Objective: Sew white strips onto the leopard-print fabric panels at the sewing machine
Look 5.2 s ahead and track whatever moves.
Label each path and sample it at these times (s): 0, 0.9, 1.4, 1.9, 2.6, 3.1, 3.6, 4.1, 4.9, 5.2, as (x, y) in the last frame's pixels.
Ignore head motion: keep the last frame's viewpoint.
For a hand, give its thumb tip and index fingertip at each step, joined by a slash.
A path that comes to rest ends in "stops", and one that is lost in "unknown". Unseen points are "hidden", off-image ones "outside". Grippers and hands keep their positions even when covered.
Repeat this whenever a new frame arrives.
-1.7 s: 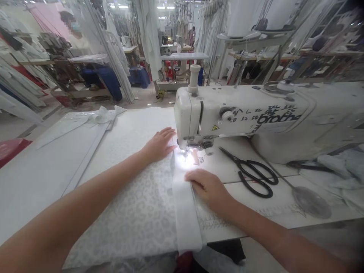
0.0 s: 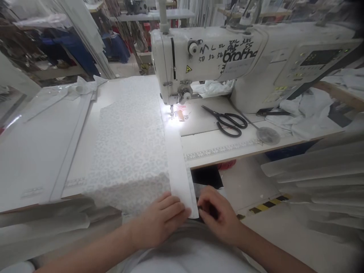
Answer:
leopard-print fabric panel with white strip: (139, 155) (137, 149) (134, 130) (130, 116) (126, 103) (126, 100) (128, 101) (129, 102) (127, 115) (130, 154)
left hand: (182, 219)/(192, 214) (171, 158)/(174, 144) (169, 143)/(174, 132) (164, 145)/(172, 137) (162, 124)/(169, 119) (157, 114)/(162, 111) (158, 117)/(164, 115) (164, 124)/(171, 118) (129, 105)/(126, 101) (128, 155)/(112, 167)
right hand: (199, 211)/(196, 211) (190, 199)/(186, 205) (182, 163)/(179, 170) (177, 136)/(174, 143) (174, 125)/(170, 121) (177, 121)/(173, 123) (175, 127)/(171, 121) (175, 128)/(171, 122) (183, 121)/(179, 113) (174, 139)/(170, 124)

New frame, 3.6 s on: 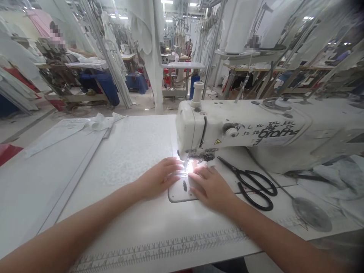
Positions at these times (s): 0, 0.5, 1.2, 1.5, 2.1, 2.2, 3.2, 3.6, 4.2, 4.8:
leopard-print fabric panel with white strip: (145, 152) (145, 152) (140, 167) (135, 229) (140, 228) (142, 228) (144, 218) (141, 222) (138, 223) outside
black scissors: (249, 183) (249, 183) (249, 183) (249, 183) (249, 183) (249, 183) (249, 183) (249, 183) (254, 200) outside
left hand: (175, 175)/(181, 170) (181, 182)/(189, 174) (145, 157)/(142, 150) (131, 226)/(105, 247) (185, 192)/(191, 181) (185, 194)/(191, 183) (181, 180)/(188, 171) (178, 161)/(181, 164) (180, 166)/(176, 169) outside
right hand: (193, 187)/(188, 176) (193, 188)/(188, 177) (205, 183)/(199, 172) (193, 207)/(188, 183) (198, 192)/(191, 182) (197, 195)/(190, 186) (213, 185)/(206, 177) (258, 194)/(256, 184) (257, 214)/(260, 216) outside

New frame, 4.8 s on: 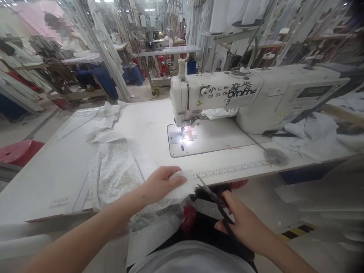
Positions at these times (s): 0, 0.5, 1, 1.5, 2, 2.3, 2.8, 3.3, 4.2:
black scissors: (219, 205) (216, 219) (218, 222) (210, 224) (206, 225) (220, 206) (234, 141) stops
left hand: (188, 178)/(187, 183) (194, 196)/(197, 198) (180, 188)/(178, 196) (183, 192)/(179, 200) (188, 205)/(183, 213) (184, 181)/(184, 184) (179, 167)/(179, 164) (177, 173)/(185, 166) (188, 200)/(191, 196)
right hand: (220, 220)/(220, 208) (212, 232)/(224, 231) (215, 235)/(225, 232) (209, 237)/(216, 229) (208, 241)/(218, 241) (216, 215)/(227, 215) (201, 184)/(191, 175) (200, 173)/(196, 162) (192, 198)/(196, 195)

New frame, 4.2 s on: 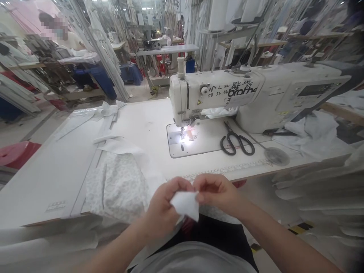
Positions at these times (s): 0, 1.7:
leopard-print fabric panel with white strip: (128, 190) (163, 246)
right hand: (194, 199)/(198, 196) (196, 226)/(193, 228)

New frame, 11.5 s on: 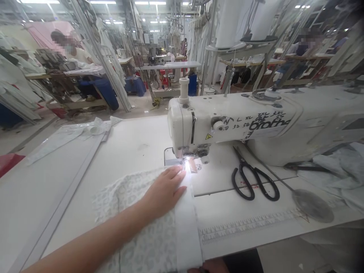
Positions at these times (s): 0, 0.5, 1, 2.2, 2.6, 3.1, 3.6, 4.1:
leopard-print fabric panel with white strip: (154, 224) (155, 219) (151, 224) (161, 224) (159, 230) (152, 240) (150, 213) (155, 203)
left hand: (184, 187)/(189, 174) (183, 187)/(188, 174) (184, 191)/(188, 177) (184, 219)/(184, 193) (189, 244)/(192, 215) (185, 251)/(192, 219) (181, 202)/(185, 182) (178, 170)/(177, 160)

